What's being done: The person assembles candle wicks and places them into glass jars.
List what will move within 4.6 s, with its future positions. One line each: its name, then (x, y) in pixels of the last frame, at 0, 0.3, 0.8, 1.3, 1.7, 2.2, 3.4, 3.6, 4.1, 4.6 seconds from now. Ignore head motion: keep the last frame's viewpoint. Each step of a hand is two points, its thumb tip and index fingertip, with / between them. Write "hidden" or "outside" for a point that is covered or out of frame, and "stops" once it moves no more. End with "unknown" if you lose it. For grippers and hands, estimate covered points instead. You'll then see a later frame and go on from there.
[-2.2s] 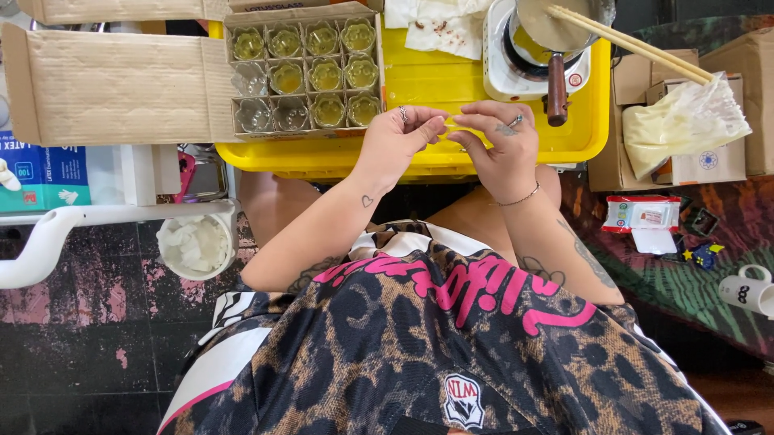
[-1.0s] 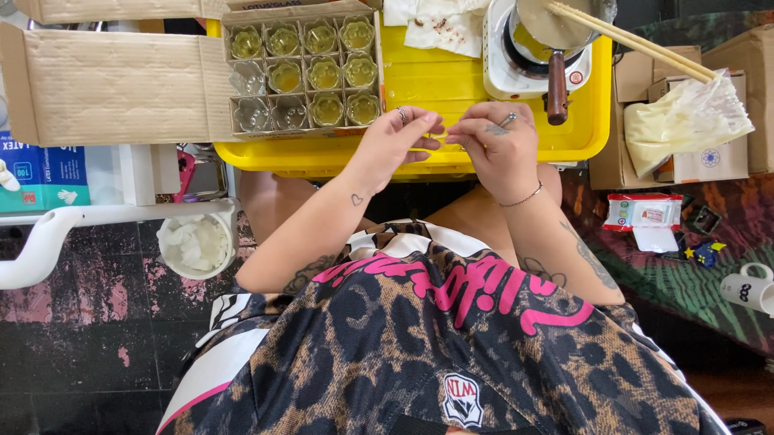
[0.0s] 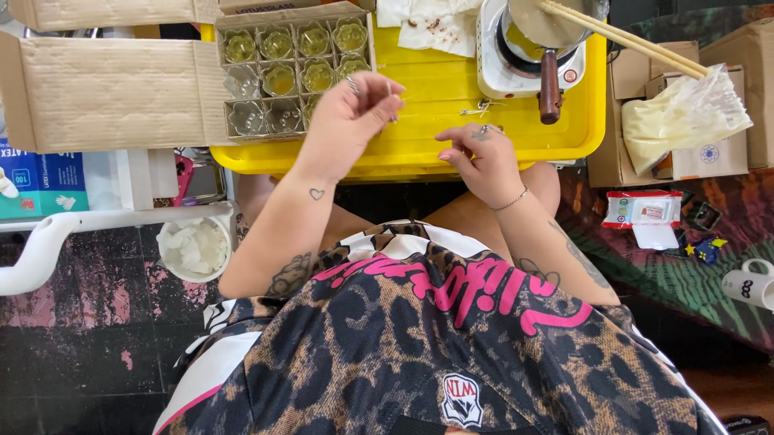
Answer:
white candle wick with metal tab: (394, 106) (350, 69) (347, 41) (344, 36) hidden hidden hidden hidden hidden hidden
left hand: (397, 104)/(398, 94) (351, 66)/(352, 56) (337, 29)/(333, 27) (341, 21)/(334, 22) (348, 26)/(342, 24) (343, 32)/(339, 27) (334, 30)/(330, 29) (321, 24)/(324, 28) (304, 25)/(311, 18) (304, 39)/(309, 34)

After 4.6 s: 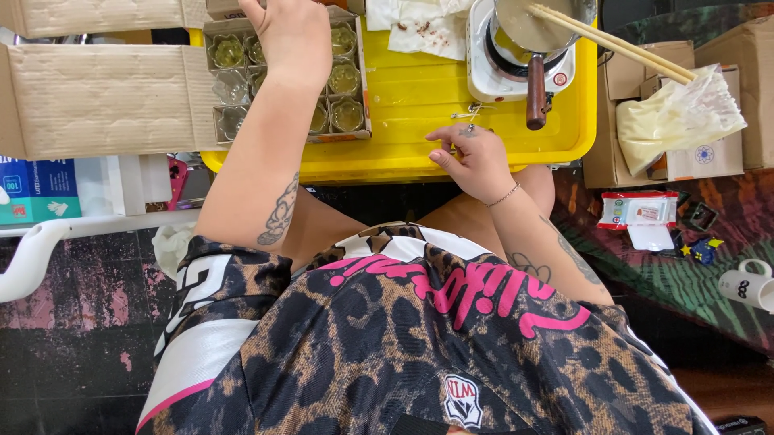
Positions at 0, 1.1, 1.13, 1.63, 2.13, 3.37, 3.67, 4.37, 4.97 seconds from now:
left hand: (299, 38)/(304, 32) (303, 11)/(307, 11) (306, 9)/(309, 10) (320, 15)/(324, 24) (319, 22)/(327, 27) unknown
right hand: (431, 155)/(431, 139) (430, 156)/(431, 139) (430, 156)/(431, 139) (430, 157)/(431, 140) (429, 158)/(430, 141) (432, 154)/(433, 140) (442, 141)/(437, 136) (474, 117)/(455, 137) (468, 105)/(459, 121)

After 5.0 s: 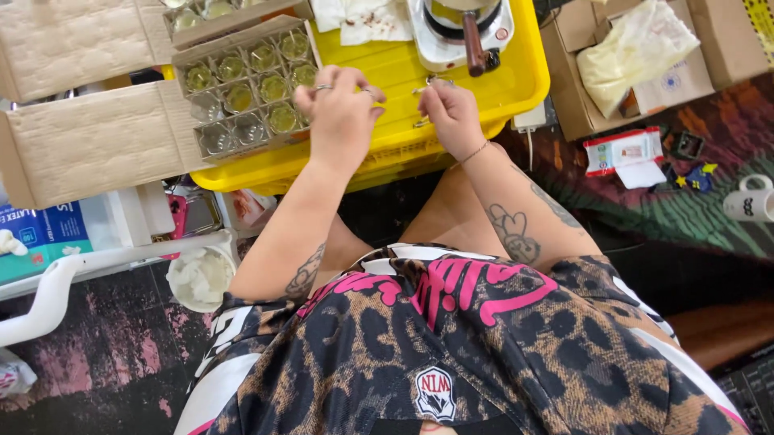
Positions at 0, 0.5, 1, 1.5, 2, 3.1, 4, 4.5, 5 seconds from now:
white candle wick with metal tab: hidden (411, 115) (409, 117) (409, 117) (407, 117) (403, 92) (383, 107) (381, 100) (384, 110)
left hand: (379, 112)/(379, 104) (396, 125)/(386, 121) (393, 127)/(389, 119) (392, 127)/(386, 126) (395, 128)/(389, 122) (377, 101)/(377, 73) (375, 111)/(375, 102) (370, 109)/(367, 97) (376, 115)/(374, 103)
right hand: (427, 93)/(424, 110) (423, 113)/(428, 113) (423, 115)/(426, 115) (422, 118)/(427, 117) (421, 115)/(426, 115) (404, 102)/(401, 100) (394, 109)/(396, 103) (397, 111)/(401, 78) (390, 112)/(393, 103)

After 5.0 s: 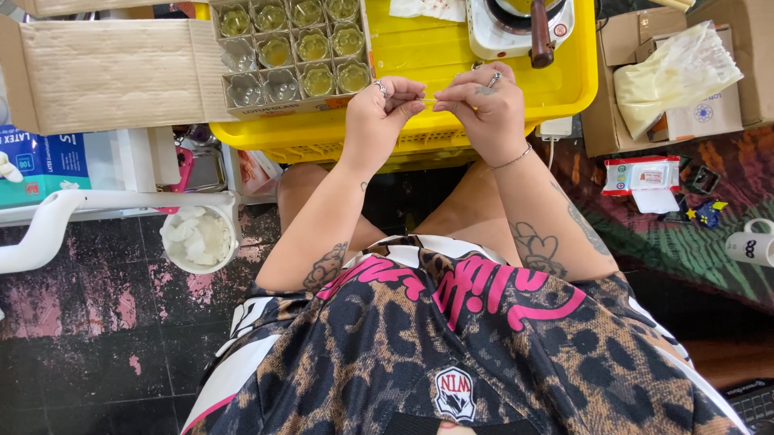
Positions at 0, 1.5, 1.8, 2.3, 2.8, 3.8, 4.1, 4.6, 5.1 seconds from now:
white candle wick with metal tab: (429, 100) (432, 95) (430, 101) (430, 101) (438, 107) (424, 101) (426, 101) (423, 110) (293, 68)
left hand: (418, 103)/(419, 90) (418, 102)/(416, 95) (419, 103)/(418, 96) (405, 86)/(414, 79) (430, 116)/(433, 86) (423, 97)/(420, 90) (423, 98)/(419, 93) (419, 101)/(417, 101) (283, 63)/(280, 61)
right hand: (437, 104)/(443, 95) (441, 101)/(445, 78) (441, 100)/(442, 91) (445, 94)/(445, 92) (447, 93)/(446, 79) (427, 112)/(419, 106) (428, 113)/(423, 110) (428, 122)/(423, 113) (438, 113)/(430, 84)

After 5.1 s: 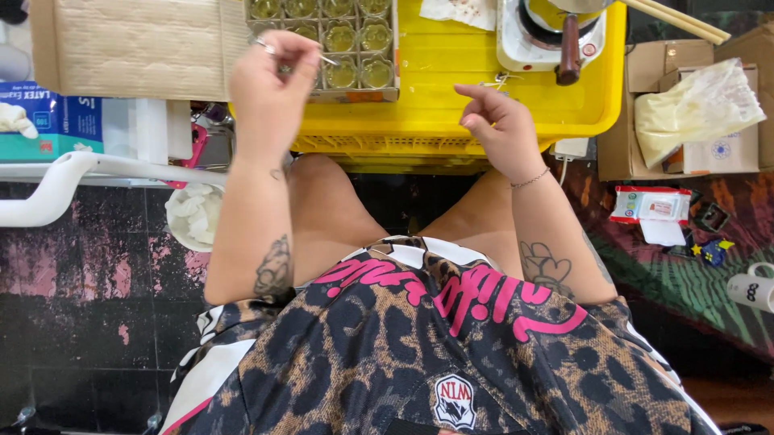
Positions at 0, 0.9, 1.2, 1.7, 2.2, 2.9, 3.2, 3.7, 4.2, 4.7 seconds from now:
white candle wick with metal tab: hidden hidden hidden hidden hidden hidden (494, 136) (495, 124) (480, 105) (482, 128)
left hand: (318, 54)/(315, 51) (305, 48)/(302, 14) (303, 53)/(303, 16) (303, 53)/(305, 18) (306, 54)/(303, 16) (282, 49)/(262, 30) (347, 96)/(332, 77) (425, 130)/(416, 111) (454, 120)/(451, 108) (470, 128)/(471, 125)
right hand: (464, 120)/(459, 90) (455, 137)/(453, 119) (457, 139)/(456, 120) (459, 137)/(459, 119) (458, 137)/(458, 119) (483, 113)/(480, 111) (510, 127)/(520, 113) (495, 122)/(503, 113) (491, 104)/(495, 104) (489, 129)/(495, 118)

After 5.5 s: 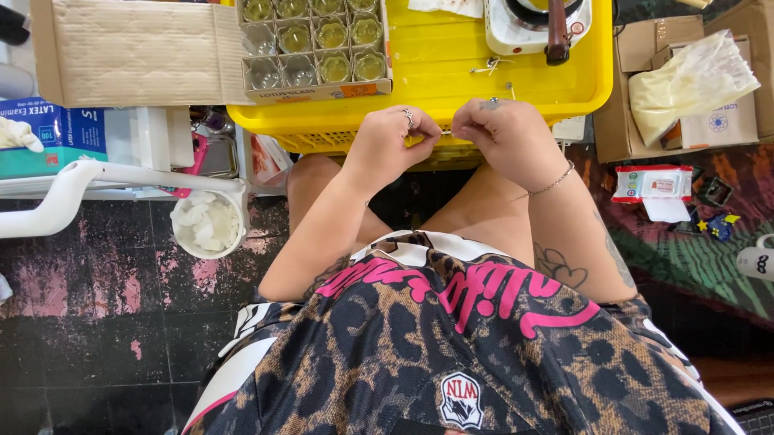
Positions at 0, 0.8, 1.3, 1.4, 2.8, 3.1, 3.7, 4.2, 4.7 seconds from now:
white candle wick with metal tab: (445, 132) (445, 128) (447, 125) (444, 126) (445, 126) (439, 132) (440, 122) (437, 125) (333, 30)
left hand: (432, 141)/(433, 132) (431, 134)/(427, 128) (430, 131)/(426, 124) (431, 132)/(427, 125) (437, 132)/(429, 101) (435, 137)/(429, 98) (435, 131)/(428, 118) (424, 123)/(416, 115) (329, 34)/(325, 29)
right hand: (465, 128)/(461, 125) (457, 127)/(462, 124) (454, 135)/(460, 114) (455, 132)/(458, 122) (447, 142)/(444, 124) (444, 142)/(439, 128) (448, 127)/(448, 116) (441, 136)/(447, 101) (444, 138)/(451, 100)

